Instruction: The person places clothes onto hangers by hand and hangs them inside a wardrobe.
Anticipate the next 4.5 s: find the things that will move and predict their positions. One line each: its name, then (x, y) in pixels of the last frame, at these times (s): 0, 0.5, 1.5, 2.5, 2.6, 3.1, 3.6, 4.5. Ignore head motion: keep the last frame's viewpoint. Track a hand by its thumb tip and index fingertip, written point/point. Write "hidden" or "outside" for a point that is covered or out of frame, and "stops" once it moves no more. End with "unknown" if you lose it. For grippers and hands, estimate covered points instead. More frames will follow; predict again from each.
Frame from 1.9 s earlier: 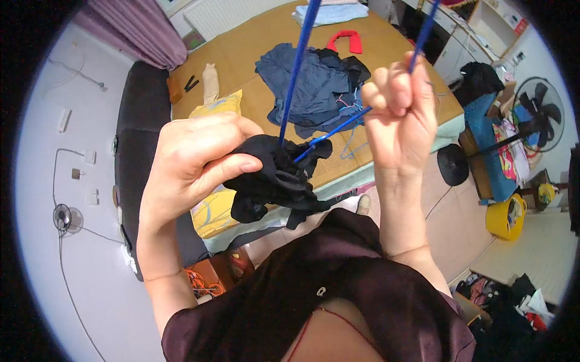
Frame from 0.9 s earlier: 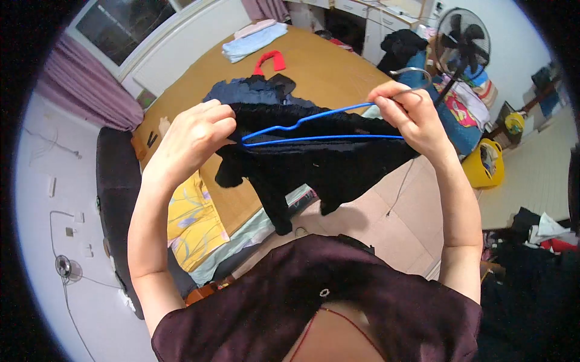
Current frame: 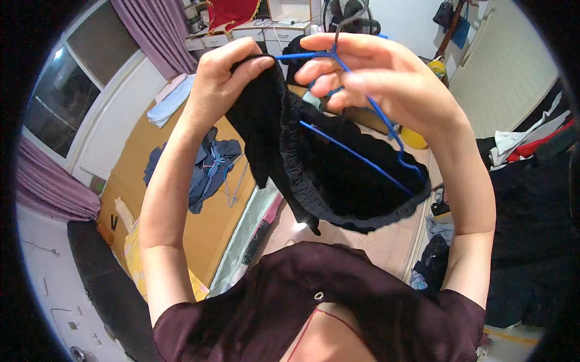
black trousers: (322, 163) (294, 182) (356, 190) (313, 198) (306, 198) (315, 208) (314, 197) (288, 181)
blue hanger with metal hook: (349, 100) (335, 132) (421, 152) (381, 199) (370, 202) (364, 190) (361, 174) (343, 165)
left hand: (270, 62)/(258, 61) (290, 78)/(283, 70) (343, 173)/(357, 181) (367, 124)/(377, 135) (374, 135)/(387, 144) (352, 116)/(357, 116) (305, 71)/(311, 72) (287, 63)/(296, 72)
right hand: (346, 84)/(309, 49) (343, 121)/(313, 94) (429, 150)/(405, 115) (373, 174)/(373, 148) (364, 173)/(363, 156) (356, 166)/(344, 166) (356, 184)/(346, 183) (332, 180)/(325, 159)

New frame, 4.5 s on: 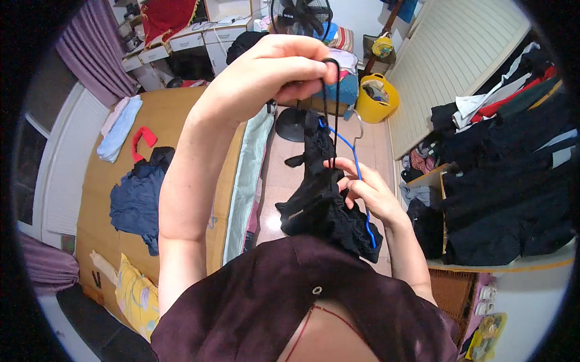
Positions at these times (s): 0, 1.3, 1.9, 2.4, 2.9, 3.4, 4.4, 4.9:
black trousers: (322, 201) (265, 214) (241, 237) (266, 224) (272, 219) (290, 213) (289, 208) (295, 211)
blue hanger with metal hook: (356, 167) (306, 203) (268, 229) (285, 223) (288, 224) (294, 214) (298, 211) (301, 218)
left hand: (329, 71)/(331, 80) (245, 92)/(252, 104) (270, 187)/(277, 194) (203, 197)/(211, 200) (258, 238)/(278, 241) (303, 237)/(317, 213) (302, 227)/(301, 221) (302, 231)/(294, 219)
right hand: (351, 185)/(334, 164) (309, 235)/(300, 203) (281, 242)/(279, 205) (296, 225)/(293, 221) (302, 223)/(299, 221) (312, 232)/(311, 223) (308, 236)/(306, 233) (308, 226)/(306, 220)

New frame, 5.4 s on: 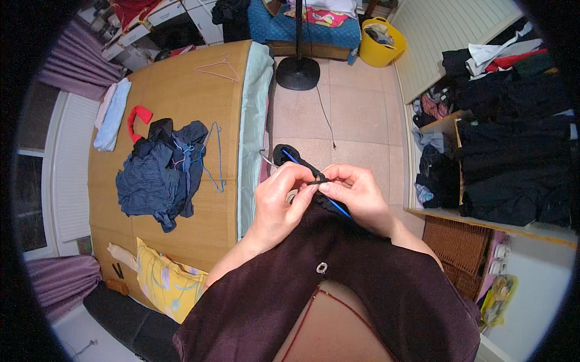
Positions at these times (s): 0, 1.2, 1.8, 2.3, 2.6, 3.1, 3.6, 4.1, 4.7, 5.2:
black trousers: (306, 170) (309, 173) (305, 183) (300, 179) (296, 183) (352, 174) (482, 168) (528, 138) (531, 109) hidden
blue hanger with metal hook: (313, 179) (302, 170) (316, 174) (316, 162) (313, 172) (364, 160) (512, 128) (566, 148) hidden hidden
left hand: (314, 187)/(309, 181) (316, 193)/(315, 188) (264, 197)/(264, 197) (283, 201)/(286, 188) (264, 165)/(258, 160) (355, 112)/(356, 106) (462, 120)/(476, 95) (537, 73)/(540, 70) unknown
right hand: (322, 188)/(318, 183) (326, 196)/(324, 194) (328, 201)/(321, 179) (330, 184)/(321, 158) (330, 189)/(315, 168) (377, 179)/(363, 159) (520, 150)/(513, 125) (553, 186)/(556, 171) unknown

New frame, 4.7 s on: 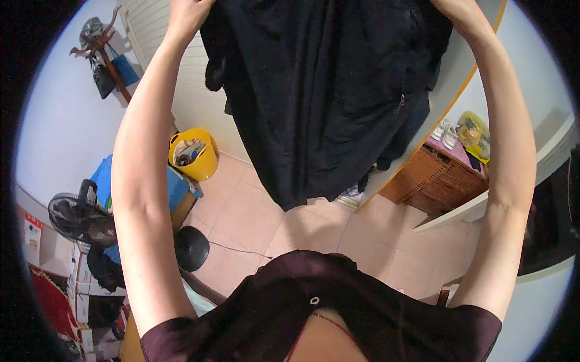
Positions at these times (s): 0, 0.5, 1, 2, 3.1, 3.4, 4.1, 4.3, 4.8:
black trousers: (317, 95) hidden hidden (483, 132) (539, 151) (532, 118) (486, 122) (495, 94) (466, 33)
blue hanger with metal hook: hidden hidden hidden hidden hidden hidden (486, 56) (509, 21) hidden

